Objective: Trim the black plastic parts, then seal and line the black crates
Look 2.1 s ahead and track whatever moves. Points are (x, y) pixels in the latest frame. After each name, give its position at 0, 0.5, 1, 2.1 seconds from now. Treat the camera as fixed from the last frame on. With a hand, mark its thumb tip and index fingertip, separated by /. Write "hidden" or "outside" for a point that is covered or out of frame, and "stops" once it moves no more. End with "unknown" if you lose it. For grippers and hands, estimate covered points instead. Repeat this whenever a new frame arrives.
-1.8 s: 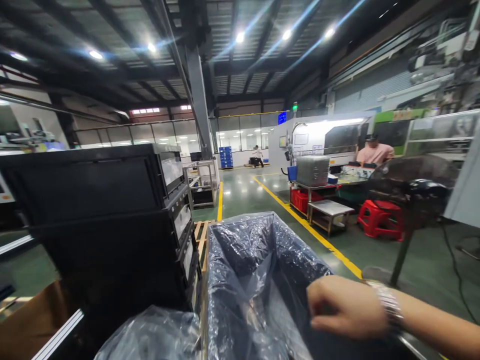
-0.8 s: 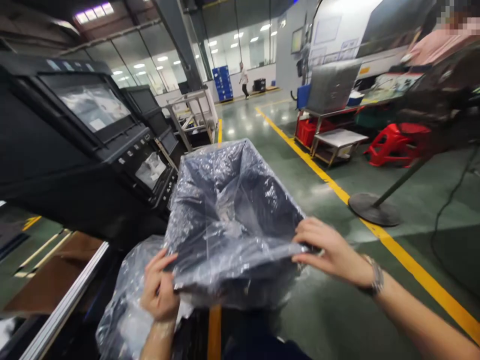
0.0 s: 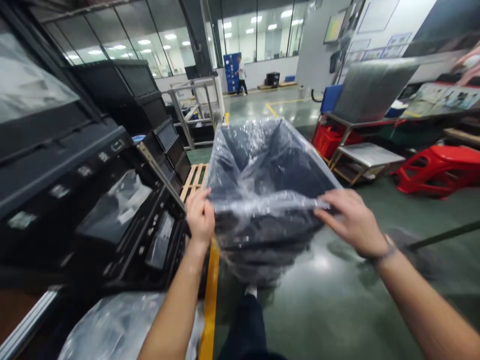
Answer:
black crate with plastic liner: (263, 185) hidden hidden (262, 111)

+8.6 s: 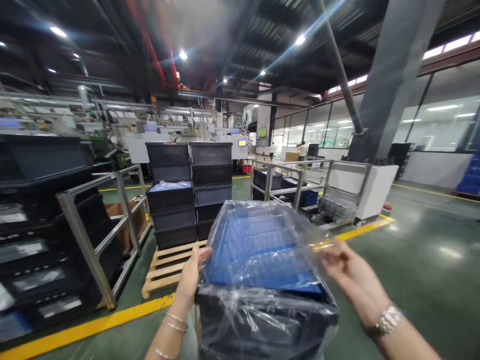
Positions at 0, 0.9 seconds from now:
clear plastic tray: (263, 240) (259, 256)
left hand: (200, 246)/(213, 252) (232, 250)/(233, 234)

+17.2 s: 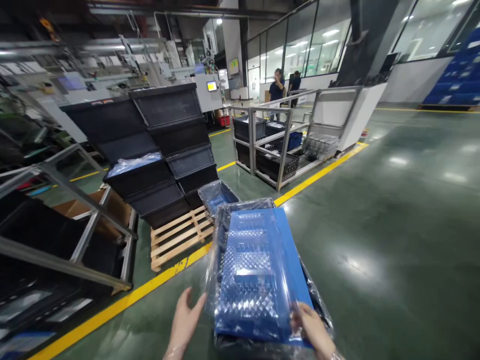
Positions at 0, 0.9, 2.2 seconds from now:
left hand: (204, 295)/(195, 294) (210, 301)/(202, 287) (242, 285)/(239, 273)
right hand: (292, 301)/(295, 307) (276, 242)/(277, 248) (265, 256)/(268, 245)

